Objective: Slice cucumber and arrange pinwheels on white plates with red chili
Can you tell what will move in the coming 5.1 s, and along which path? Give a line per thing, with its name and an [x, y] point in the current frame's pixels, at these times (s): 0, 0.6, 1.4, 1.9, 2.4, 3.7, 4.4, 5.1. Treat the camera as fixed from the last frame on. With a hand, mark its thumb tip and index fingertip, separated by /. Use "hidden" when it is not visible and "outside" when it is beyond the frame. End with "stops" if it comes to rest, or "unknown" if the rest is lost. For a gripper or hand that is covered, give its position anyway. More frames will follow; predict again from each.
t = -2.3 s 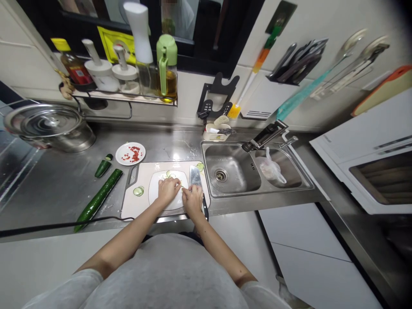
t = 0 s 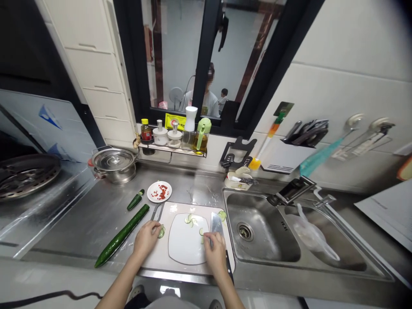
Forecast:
thin cucumber slice: [161, 231] [179, 237] [183, 237] [185, 238] [186, 240] [200, 232] stops
left hand: [160, 226]/[161, 227] [179, 238]/[179, 234] [184, 236]/[183, 235] [186, 237]/[184, 237] [182, 237]/[185, 237] [199, 229]/[196, 227] [197, 235]/[197, 233] [198, 235]/[198, 236]
right hand: [207, 237]/[203, 236] [180, 240]/[178, 239] [184, 237]/[185, 241] [186, 232]/[188, 241] [187, 235]/[186, 241] [200, 230]/[202, 232] [204, 234]/[203, 233] [204, 234]/[204, 232]

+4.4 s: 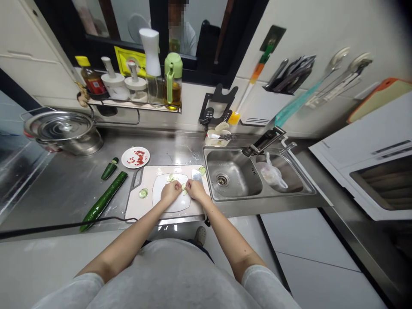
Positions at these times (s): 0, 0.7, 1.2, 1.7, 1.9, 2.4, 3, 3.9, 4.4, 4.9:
thin cucumber slice: hidden hidden hidden hidden hidden hidden hidden [143, 192] [146, 190] [159, 188]
left hand: [181, 189]/[181, 188] [181, 189]/[182, 190] [182, 188]/[181, 189] [183, 186]/[181, 188] [184, 186]/[182, 188] [160, 178]/[159, 178] [134, 193]/[134, 192] [140, 191]/[139, 192] [146, 188]/[146, 187] [156, 183]/[157, 182]
right hand: [187, 187]/[187, 187] [187, 187]/[187, 186] [187, 187]/[189, 186] [191, 185]/[193, 185] [191, 186]/[192, 186] [210, 174]/[210, 173] [199, 182]/[199, 181] [191, 192]/[191, 193] [169, 189]/[167, 187] [162, 186]/[162, 188]

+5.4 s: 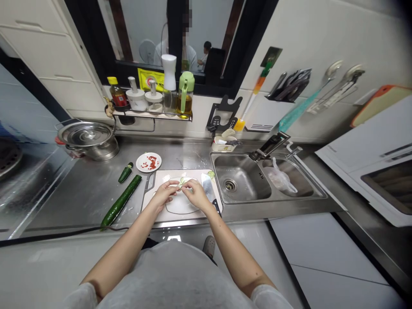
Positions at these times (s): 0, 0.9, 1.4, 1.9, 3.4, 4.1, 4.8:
thin cucumber slice: [181, 185] [183, 195] [183, 202] [183, 203] stops
left hand: [180, 187]/[179, 183] [183, 197]/[182, 193] [180, 204]/[183, 200] [180, 204]/[182, 200] [180, 205]/[181, 202] [180, 204]/[181, 202] [170, 198]/[171, 197]
right hand: [183, 188]/[181, 189] [185, 200]/[185, 202] [184, 207]/[185, 210] [185, 206]/[186, 203] [185, 210]/[184, 208] [184, 210]/[184, 208] [193, 203]/[193, 200]

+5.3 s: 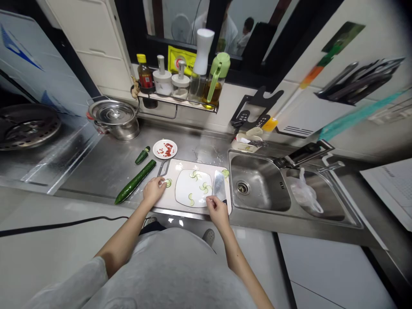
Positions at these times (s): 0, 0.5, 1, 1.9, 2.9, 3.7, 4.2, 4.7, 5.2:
thin cucumber slice: hidden [167, 182] [174, 181] [190, 186] [191, 188] [189, 189] [192, 193] [191, 195] [191, 198]
left hand: [165, 183]/[164, 180] [166, 183]/[166, 180] [175, 179]/[173, 177] [189, 185]/[188, 183] [186, 187]/[189, 186] [188, 190]/[188, 187] [193, 190]/[192, 186] [190, 197]/[190, 193] [190, 197]/[190, 199]
right hand: [208, 199]/[206, 201] [207, 200]/[205, 202] [202, 194]/[199, 194] [191, 182]/[191, 186] [191, 185]/[192, 189] [192, 187]/[194, 191] [192, 190]/[195, 195] [191, 195]/[195, 195] [195, 198]/[194, 197]

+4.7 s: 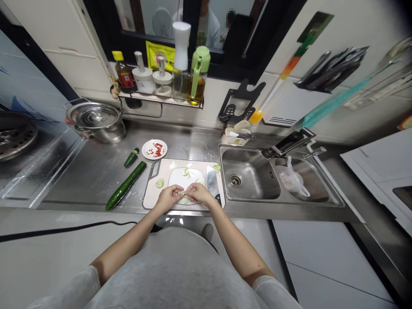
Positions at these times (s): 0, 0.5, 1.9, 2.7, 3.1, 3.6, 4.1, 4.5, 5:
thin cucumber slice: hidden hidden hidden hidden hidden [161, 181] [158, 179] [162, 176] [171, 171]
left hand: [183, 195]/[183, 190] [183, 195]/[184, 196] [182, 195]/[181, 197] [183, 194]/[182, 196] [168, 187]/[169, 183] [163, 181]/[162, 180] [157, 179]/[157, 177] [161, 174]/[159, 172] [170, 169]/[169, 165]
right hand: [184, 192]/[188, 192] [188, 195]/[187, 195] [190, 192]/[190, 191] [192, 196]/[194, 197] [196, 194]/[196, 198] [198, 193]/[197, 197] [197, 190]/[196, 194] [192, 185]/[191, 189] [172, 172]/[173, 173]

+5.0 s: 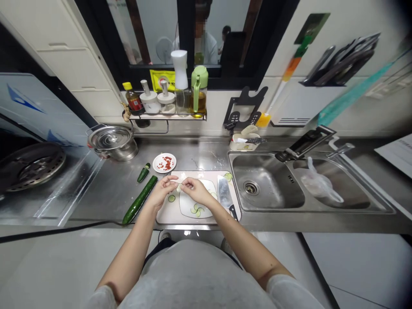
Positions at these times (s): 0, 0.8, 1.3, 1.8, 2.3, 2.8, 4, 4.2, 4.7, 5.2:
thin cucumber slice: [180, 185] [182, 185] [186, 186] [185, 190] [185, 195] stops
left hand: [178, 183]/[177, 178] [181, 184]/[181, 183] [184, 186]/[183, 185] [184, 188]/[183, 187] [184, 193]/[185, 187] [183, 194]/[186, 187] [183, 194]/[185, 190] [183, 195]/[185, 193] [178, 192]/[179, 189] [165, 197]/[164, 193]
right hand: [181, 186]/[182, 187] [184, 183]/[185, 187] [187, 185]/[188, 188] [187, 191]/[189, 195] [189, 198]/[190, 201] [188, 198]/[189, 199] [188, 195]/[189, 196] [188, 196]/[189, 197] [189, 195]/[190, 196] [203, 194]/[203, 196]

